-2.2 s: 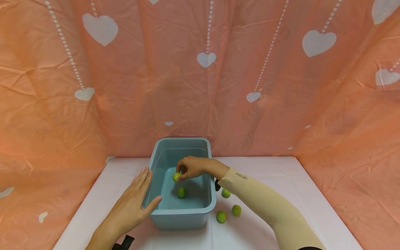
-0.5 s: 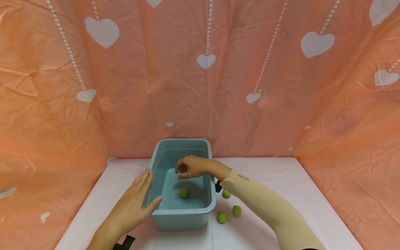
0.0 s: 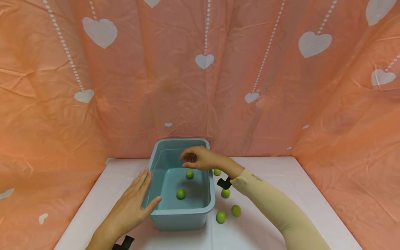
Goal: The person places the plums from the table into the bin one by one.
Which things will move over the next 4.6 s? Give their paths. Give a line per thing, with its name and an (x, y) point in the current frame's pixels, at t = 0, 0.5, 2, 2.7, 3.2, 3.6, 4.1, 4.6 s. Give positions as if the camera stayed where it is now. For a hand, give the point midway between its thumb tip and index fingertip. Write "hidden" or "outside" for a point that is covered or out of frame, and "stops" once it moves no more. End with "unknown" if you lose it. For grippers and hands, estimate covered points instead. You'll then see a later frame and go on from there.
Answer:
green plum: (217, 172) (217, 172) (217, 172) (218, 171) (218, 171) (217, 171) (220, 165) (220, 157)
right hand: (179, 165) (194, 156) (218, 166) (216, 172) (216, 172) (216, 173) (218, 167) (218, 159)

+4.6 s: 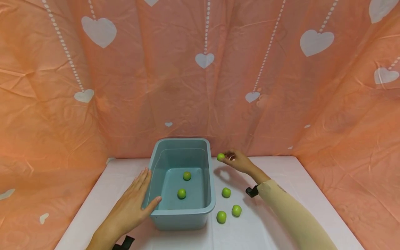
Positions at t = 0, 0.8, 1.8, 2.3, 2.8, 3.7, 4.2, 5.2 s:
green plum: (221, 157) (214, 144) (187, 149) (179, 154) (172, 160) (175, 172) (177, 174) (169, 174)
right hand: (219, 159) (211, 146) (186, 151) (178, 156) (171, 162) (174, 173) stops

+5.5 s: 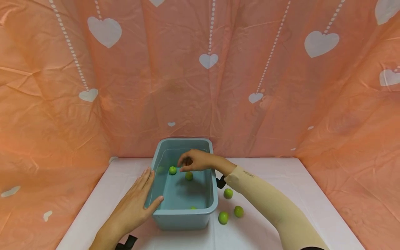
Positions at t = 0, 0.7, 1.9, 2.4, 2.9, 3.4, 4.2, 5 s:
right hand: (177, 170) (188, 160) (222, 172) (227, 180) (229, 186) (229, 191) (227, 194) (227, 194)

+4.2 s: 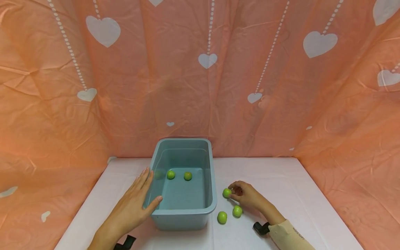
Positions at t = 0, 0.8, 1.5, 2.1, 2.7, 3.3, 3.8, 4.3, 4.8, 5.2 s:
green plum: (227, 193) (227, 192) (224, 183) (221, 175) (219, 166) (212, 160) (202, 158) (195, 160) (189, 162) (182, 166)
right hand: (226, 194) (226, 194) (224, 185) (220, 178) (219, 169) (212, 162) (202, 161) (195, 162) (188, 164) (182, 167)

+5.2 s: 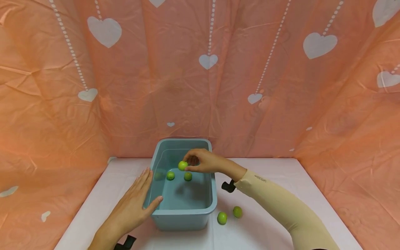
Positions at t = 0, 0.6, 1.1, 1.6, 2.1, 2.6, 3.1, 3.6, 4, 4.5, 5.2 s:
green plum: (182, 166) (180, 169) (178, 174) (177, 179) (179, 180) (163, 207) stops
right hand: (182, 167) (178, 171) (176, 175) (177, 180) (178, 181) (178, 180) (178, 174) (184, 162) (195, 157) (209, 164) (225, 179)

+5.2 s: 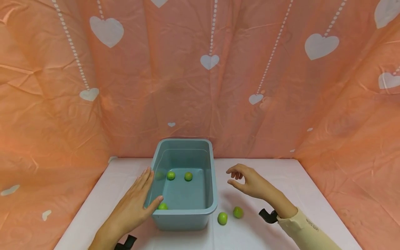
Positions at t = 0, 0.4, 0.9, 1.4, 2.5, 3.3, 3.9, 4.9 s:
green plum: (238, 212) (238, 212) (238, 212) (238, 212) (236, 204) (230, 184) (227, 171) (211, 162)
right hand: (225, 179) (231, 192) (234, 204) (235, 212) (235, 206) (228, 187) (225, 175) (208, 165)

